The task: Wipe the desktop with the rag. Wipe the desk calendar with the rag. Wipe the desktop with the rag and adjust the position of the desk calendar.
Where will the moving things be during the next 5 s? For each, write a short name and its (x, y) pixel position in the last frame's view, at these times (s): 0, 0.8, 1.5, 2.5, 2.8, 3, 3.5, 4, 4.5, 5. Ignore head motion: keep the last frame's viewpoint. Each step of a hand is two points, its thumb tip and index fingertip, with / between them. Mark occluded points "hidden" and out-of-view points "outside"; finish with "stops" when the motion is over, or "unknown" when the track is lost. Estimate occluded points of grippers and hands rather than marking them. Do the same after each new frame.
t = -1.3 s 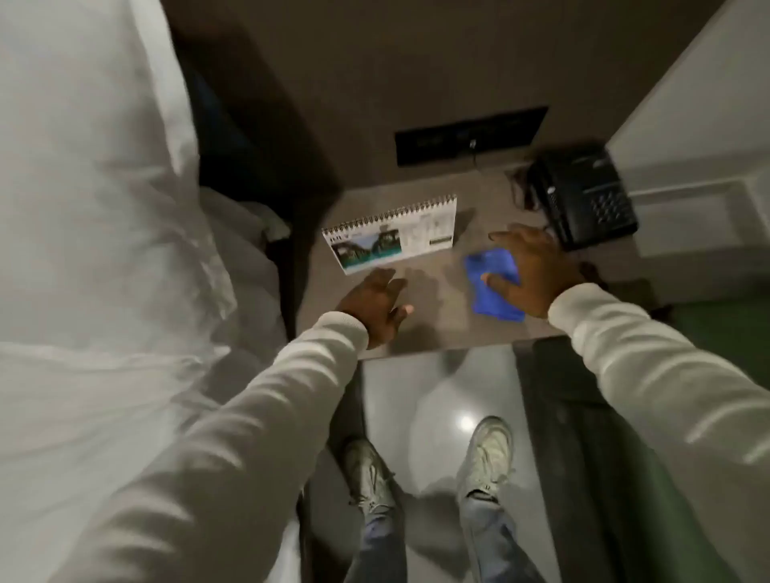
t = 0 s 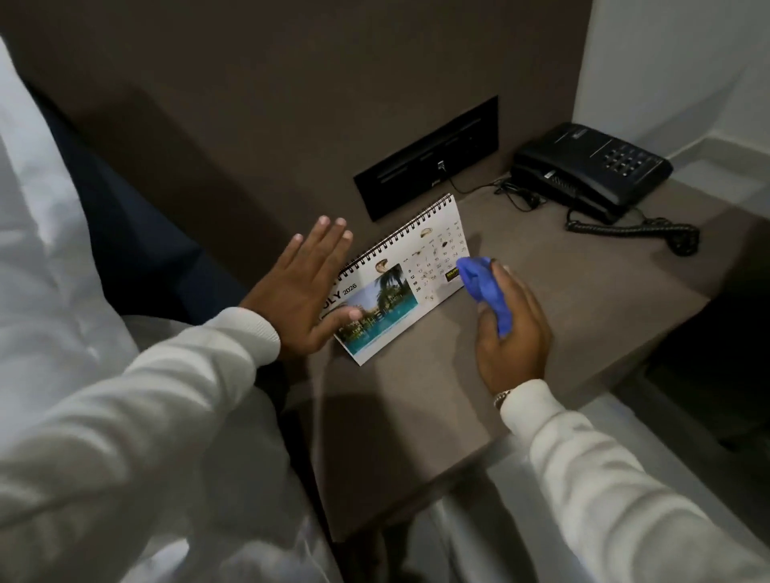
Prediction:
blue rag: (484, 290) (438, 240) (431, 279) (397, 297) (426, 265) (408, 296) (401, 302) (416, 296) (472, 291) (548, 247)
spiral-bound desk calendar: (397, 281) (394, 278) (396, 280) (397, 276) (397, 279) (397, 276) (398, 275) (394, 278) (405, 271) (399, 264)
left hand: (362, 308)/(347, 233) (370, 327)/(368, 236) (367, 328)/(370, 236) (369, 327)/(370, 236) (369, 328)/(369, 234) (368, 326)/(370, 235) (367, 329)/(368, 236) (368, 328)/(370, 236) (374, 306)/(368, 232) (306, 279)/(285, 288)
right hand: (491, 310)/(500, 266) (423, 269)/(440, 220) (422, 298)/(443, 255) (388, 326)/(397, 278) (416, 297)/(424, 248) (396, 323)/(403, 277) (393, 326)/(391, 281) (404, 320)/(415, 280) (488, 334)/(464, 285) (522, 291)/(537, 253)

